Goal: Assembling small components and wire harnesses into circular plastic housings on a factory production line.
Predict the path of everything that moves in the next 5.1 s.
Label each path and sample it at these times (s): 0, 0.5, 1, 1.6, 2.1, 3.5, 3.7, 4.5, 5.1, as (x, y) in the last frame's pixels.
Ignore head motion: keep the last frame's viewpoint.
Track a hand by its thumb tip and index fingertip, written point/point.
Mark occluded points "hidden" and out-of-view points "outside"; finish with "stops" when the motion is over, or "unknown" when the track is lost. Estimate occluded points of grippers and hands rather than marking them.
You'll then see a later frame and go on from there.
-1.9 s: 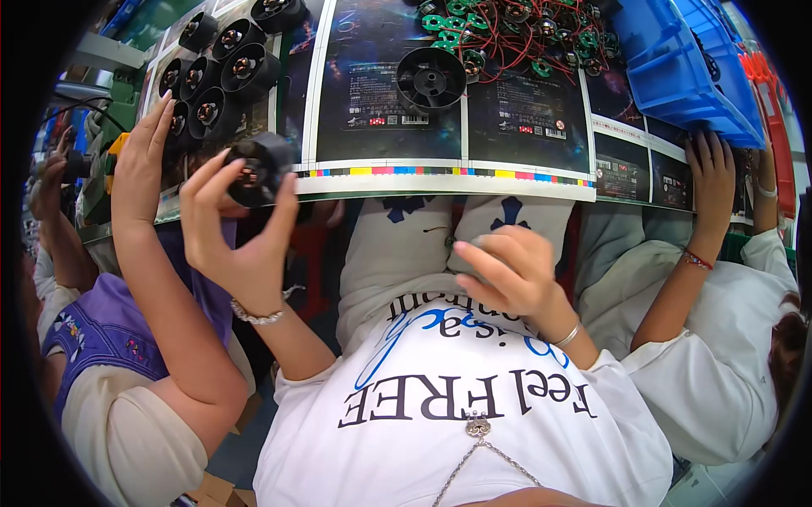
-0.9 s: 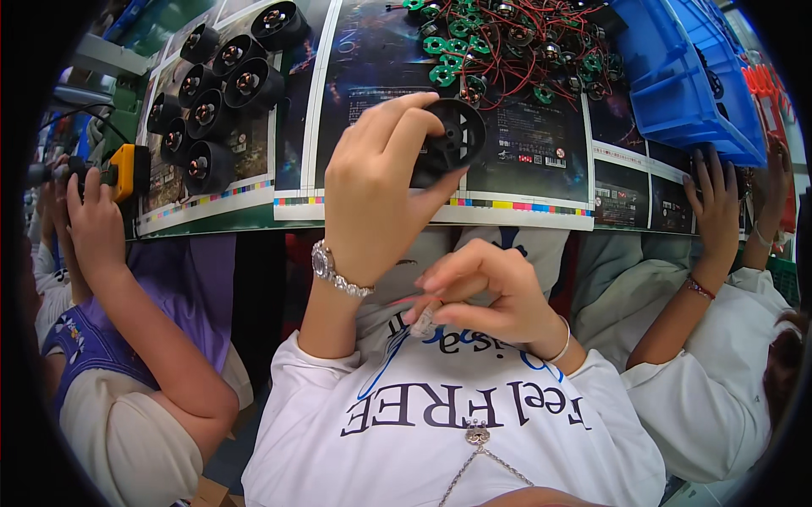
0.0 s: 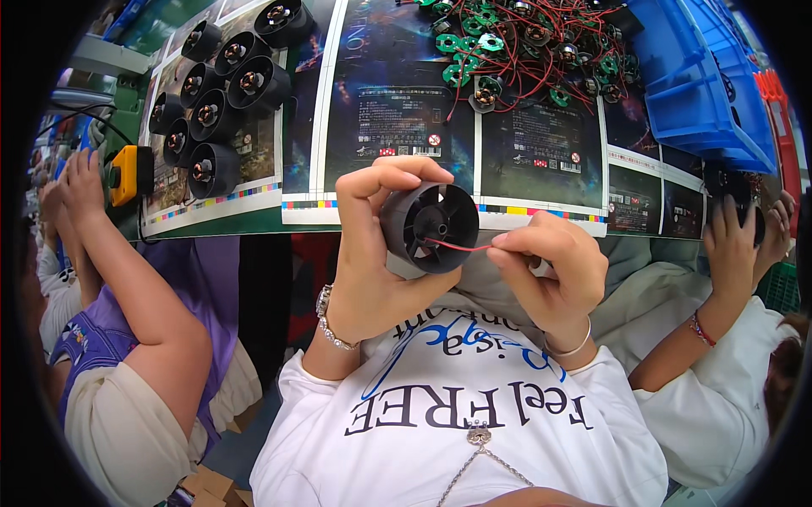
black round fan housing: (431, 226) (448, 214) (479, 243) (488, 259) (506, 301) (492, 300) (348, 210) (246, 139) (246, 139)
left hand: (455, 268)/(437, 181) (439, 239)/(464, 179) (461, 274)/(489, 217) (467, 276)/(491, 234) (516, 317)/(520, 259) (477, 293)/(485, 272) (379, 228)/(345, 207) (362, 170)/(353, 123) (318, 176)/(328, 142)
right hand: (485, 253)/(497, 245) (487, 247)/(495, 248) (483, 262)/(483, 247) (502, 272)/(506, 249) (502, 294)/(505, 254) (500, 309)/(495, 304) (579, 191)/(595, 149) outside outside

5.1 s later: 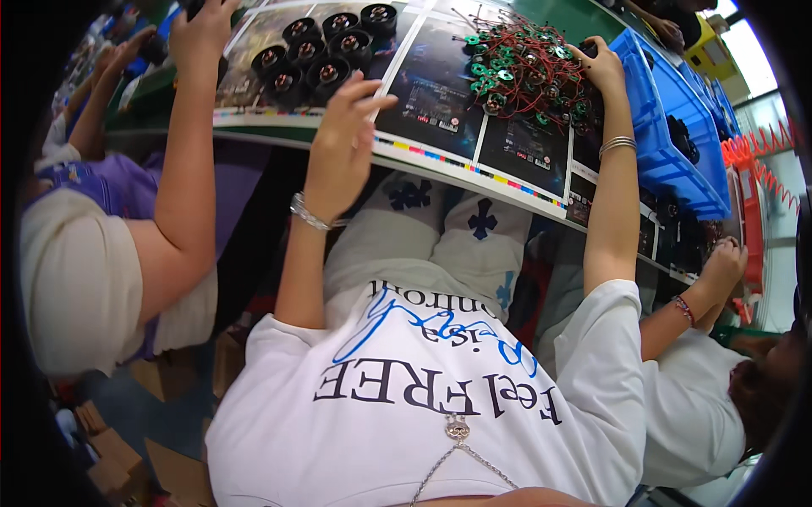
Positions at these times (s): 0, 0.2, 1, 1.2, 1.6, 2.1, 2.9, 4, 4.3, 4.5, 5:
black round fan housing: hidden hidden (588, 56) (604, 50) (507, 127) (487, 146) (461, 173) (473, 168) (478, 165) (479, 165) (490, 161)
black round fan housing: hidden hidden hidden hidden (512, 182) (548, 177) (537, 151) stops
small motor board with red wire: hidden hidden hidden hidden hidden hidden hidden (609, 132) (632, 129) (648, 125) (660, 96)
left hand: (369, 123)/(387, 102) (292, 122)/(304, 98) (317, 145)/(323, 126) (344, 142)/(350, 122) (459, 192)/(466, 124) (478, 189)/(495, 155) (468, 195)/(447, 175) (469, 192)/(458, 174) (470, 188)/(460, 171) (472, 189)/(462, 173) (479, 185)/(470, 169)
right hand: (566, 48)/(586, 46) (565, 46)/(587, 43) (569, 51)/(590, 44) (580, 43)/(605, 30) (506, 182)/(508, 139) (517, 186)/(542, 148) (536, 155)/(547, 131) (592, 124)/(606, 122) (620, 123)/(630, 118) (639, 117)/(650, 116) (629, 75)/(625, 58)

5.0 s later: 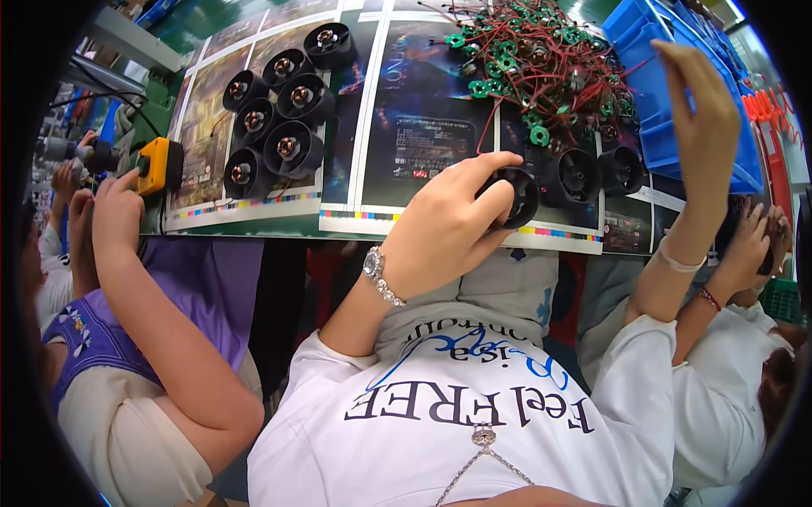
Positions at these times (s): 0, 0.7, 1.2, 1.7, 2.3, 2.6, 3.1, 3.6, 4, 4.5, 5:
black round fan housing: (507, 198) (497, 187) (462, 198) (483, 167) stops
small motor board with red wire: (698, 85) (705, 30) hidden hidden hidden hidden outside outside outside outside (546, 9)
green motor board with red wire: hidden hidden hidden hidden (517, 10) outside outside outside outside outside outside
left hand: (500, 228)/(486, 221) (497, 219)/(497, 184) (468, 220)/(463, 168) (496, 169)/(489, 89) (534, 36)/outside outside outside outside outside outside outside
right hand: (662, 63)/(657, 42) (697, 30)/(696, 28) unknown

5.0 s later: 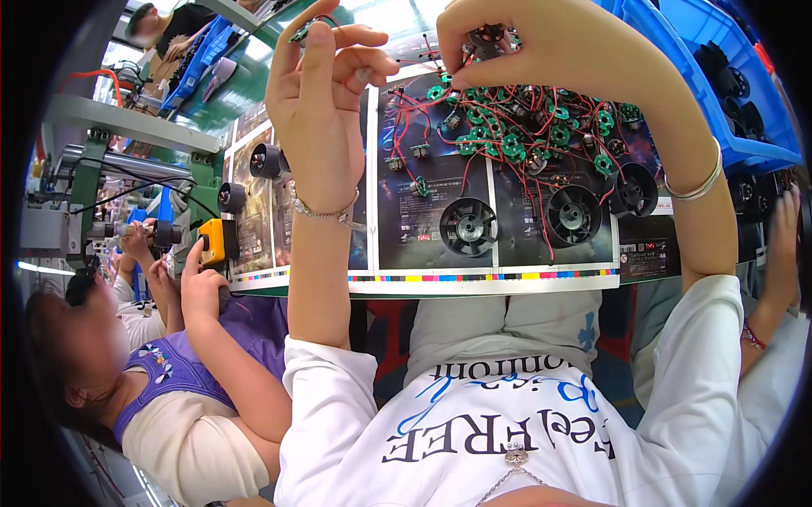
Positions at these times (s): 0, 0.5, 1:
small motor board with red wire: (488, 42) (479, 70) (497, 72)
green motor board with red wire: (306, 30) (339, 37) (305, 41)
left hand: (318, 13)/outside (368, 27)/outside (334, 25)/outside
right hand: (446, 75)/(451, 70) (454, 106)/(444, 104) (469, 108)/(455, 109)

